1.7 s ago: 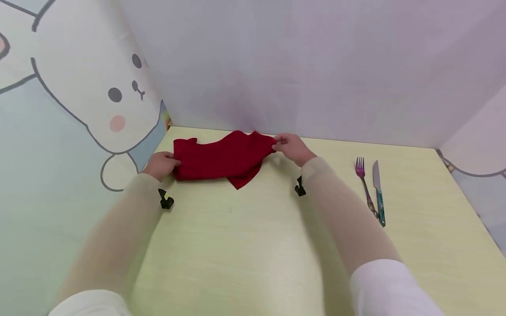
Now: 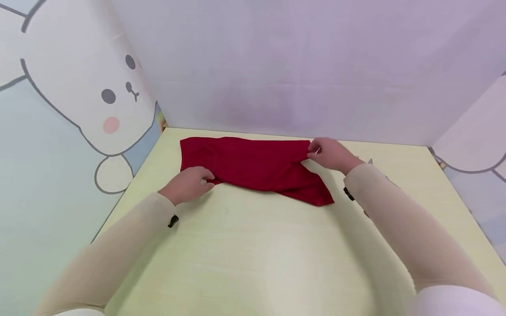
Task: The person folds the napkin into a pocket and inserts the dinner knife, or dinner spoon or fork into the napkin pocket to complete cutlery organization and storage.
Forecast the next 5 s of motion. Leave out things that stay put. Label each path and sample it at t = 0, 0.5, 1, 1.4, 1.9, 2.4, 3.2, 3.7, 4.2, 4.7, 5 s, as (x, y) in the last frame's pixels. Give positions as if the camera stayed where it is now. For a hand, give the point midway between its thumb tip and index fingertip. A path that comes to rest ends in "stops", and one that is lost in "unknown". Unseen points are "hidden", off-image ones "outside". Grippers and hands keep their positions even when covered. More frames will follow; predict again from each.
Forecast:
red cloth napkin: (255, 164) (253, 165) (255, 168) (259, 181) (260, 189) (260, 191) (262, 197) stops
left hand: (211, 184) (213, 192) (198, 212) (186, 236) (195, 223) (209, 199) (210, 205) stops
right hand: (311, 154) (305, 191) (320, 196) (328, 203) (327, 205) (312, 196) (312, 190) (314, 154) (320, 154) (314, 180) (308, 189)

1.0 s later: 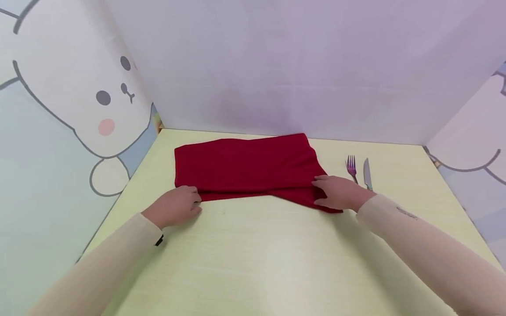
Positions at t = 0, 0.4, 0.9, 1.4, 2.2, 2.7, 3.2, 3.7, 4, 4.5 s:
red cloth napkin: (251, 169) (256, 182) (257, 189) (257, 192) (259, 197) stops
left hand: (195, 214) (183, 237) (192, 225) (206, 200) (207, 206) stops
right hand: (317, 195) (325, 203) (324, 204) (309, 196) (308, 190) (311, 154) (317, 154) (310, 180) (305, 188) (306, 177)

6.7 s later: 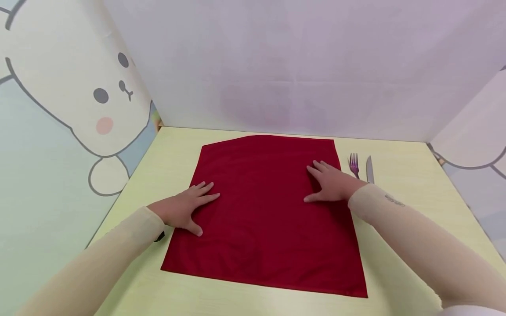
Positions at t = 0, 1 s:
right hand: (308, 184) (317, 195)

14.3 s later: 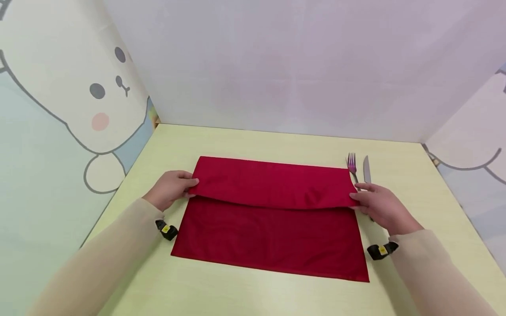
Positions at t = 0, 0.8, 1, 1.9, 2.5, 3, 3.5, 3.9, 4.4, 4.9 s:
left hand: (196, 182) (184, 209) (182, 216) (177, 237) (173, 239) (174, 241) (175, 241) (172, 238) (186, 222) (209, 210)
right hand: (355, 190) (356, 222) (358, 228) (361, 256) (362, 259) (364, 262) (364, 263) (369, 258) (358, 241) (329, 227)

